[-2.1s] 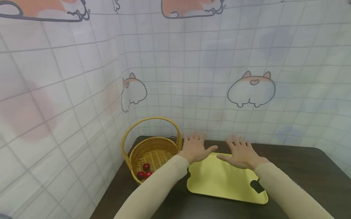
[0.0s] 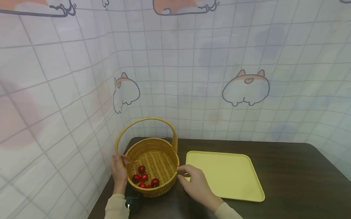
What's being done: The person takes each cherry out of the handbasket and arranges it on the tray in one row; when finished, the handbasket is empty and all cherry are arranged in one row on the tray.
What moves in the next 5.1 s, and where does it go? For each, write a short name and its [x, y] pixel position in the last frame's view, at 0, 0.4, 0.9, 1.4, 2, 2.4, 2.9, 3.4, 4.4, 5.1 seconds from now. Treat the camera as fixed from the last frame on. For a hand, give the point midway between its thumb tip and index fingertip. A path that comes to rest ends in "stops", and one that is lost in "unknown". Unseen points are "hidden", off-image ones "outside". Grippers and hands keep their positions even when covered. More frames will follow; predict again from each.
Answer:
dark red cherry: [155, 182] [155, 182] [155, 182] [156, 180] [155, 170] [164, 165] [189, 158] [197, 164] [191, 170] [191, 171]
right hand: [177, 171] [160, 165] [154, 170] [155, 177] [153, 168] [161, 163] [185, 156] [193, 161] [189, 169] [187, 169]

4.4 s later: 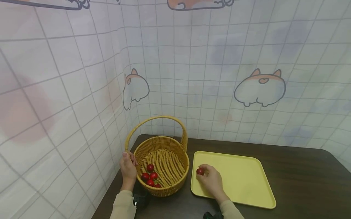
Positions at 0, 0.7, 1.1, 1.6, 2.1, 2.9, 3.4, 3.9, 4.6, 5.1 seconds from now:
dark red cherry: [157, 186] [157, 186] [157, 186] [157, 186] hidden hidden hidden [169, 174] [171, 177] [173, 171]
bright red cherry: [150, 182] [150, 182] [150, 182] [150, 182] [150, 182] [150, 182] [150, 182] [162, 178] [165, 183] [165, 183]
right hand: [197, 170] [195, 169] [197, 163] [171, 163] [150, 175] [157, 183] [156, 179] [163, 171] [165, 172] [168, 168]

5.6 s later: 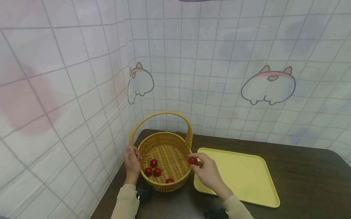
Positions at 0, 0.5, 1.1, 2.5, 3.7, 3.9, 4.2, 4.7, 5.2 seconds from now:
dark red cherry: [193, 161] [207, 167] [214, 170] stops
right hand: [189, 159] [203, 164] [211, 167] [209, 167] [171, 165] [171, 166] [167, 169] [165, 177] [164, 180]

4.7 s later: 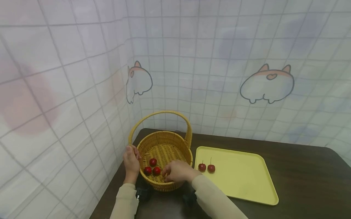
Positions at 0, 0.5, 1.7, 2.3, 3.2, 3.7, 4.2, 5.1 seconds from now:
bright red cherry: [167, 178] hidden [172, 160] [187, 164] [214, 160] [221, 163] [222, 167] [222, 169]
right hand: [165, 176] [163, 179] [170, 155] [186, 160] [210, 159] [217, 160] [218, 164] [218, 166]

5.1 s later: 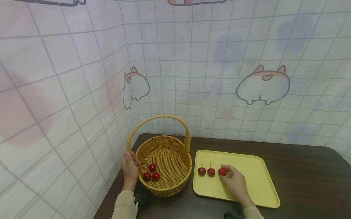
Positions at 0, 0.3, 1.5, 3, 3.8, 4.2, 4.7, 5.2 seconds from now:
dark red cherry: [156, 176] [156, 176] [156, 176] [156, 176] [156, 178] [158, 177] [161, 169] [172, 166]
right hand: [218, 169] [217, 169] [207, 163] [156, 174] [153, 180] [156, 180] [158, 168] [168, 164]

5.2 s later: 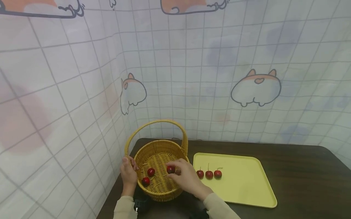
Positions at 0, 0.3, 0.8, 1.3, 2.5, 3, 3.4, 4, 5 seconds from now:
dark red cherry: [171, 169] [179, 168] [197, 173] [210, 171] [228, 175] stops
right hand: [167, 167] [175, 165] [193, 170] [206, 169] [223, 172] [223, 172] [224, 165] [196, 170] [157, 174]

